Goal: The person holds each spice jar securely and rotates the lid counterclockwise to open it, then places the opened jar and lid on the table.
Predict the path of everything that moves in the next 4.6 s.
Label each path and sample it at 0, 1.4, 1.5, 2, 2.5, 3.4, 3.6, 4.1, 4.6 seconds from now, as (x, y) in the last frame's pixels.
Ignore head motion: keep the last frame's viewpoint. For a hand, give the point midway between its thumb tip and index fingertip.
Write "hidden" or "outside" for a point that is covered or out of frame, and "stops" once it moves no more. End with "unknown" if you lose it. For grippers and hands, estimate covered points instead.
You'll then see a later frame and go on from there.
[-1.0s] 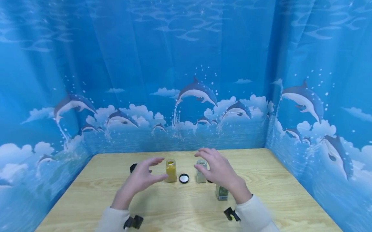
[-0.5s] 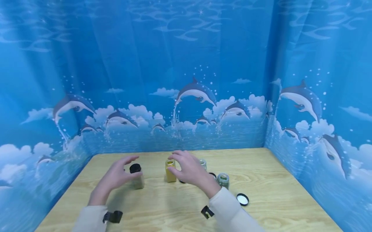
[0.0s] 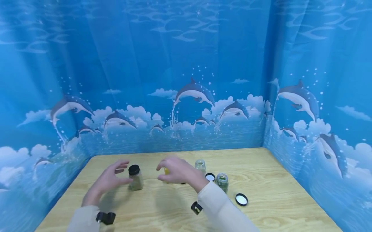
glass jar of brownish spice: (136, 180) (138, 181) (139, 181) (149, 189) (159, 193) (168, 194) stops
black screw lid with white lining: (134, 169) (135, 170) (136, 171) (147, 177) (157, 181) (167, 182) stops
left hand: (131, 171) (136, 175) (137, 175) (147, 183) (158, 187) (168, 187) stops
right hand: (156, 175) (160, 180) (160, 181) (165, 184) (167, 184) (165, 176) (164, 177) (164, 182) (165, 183)

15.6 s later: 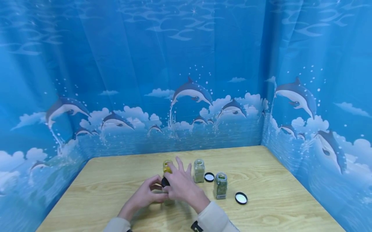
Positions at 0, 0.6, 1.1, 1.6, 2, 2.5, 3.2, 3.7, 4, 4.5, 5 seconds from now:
black screw lid with white lining: (166, 182) (165, 183) (168, 177) (178, 176) (184, 183) (183, 188) (183, 195) (183, 198) stops
right hand: (163, 184) (163, 186) (165, 179) (173, 178) (182, 185) (181, 196) (185, 197) (185, 200) stops

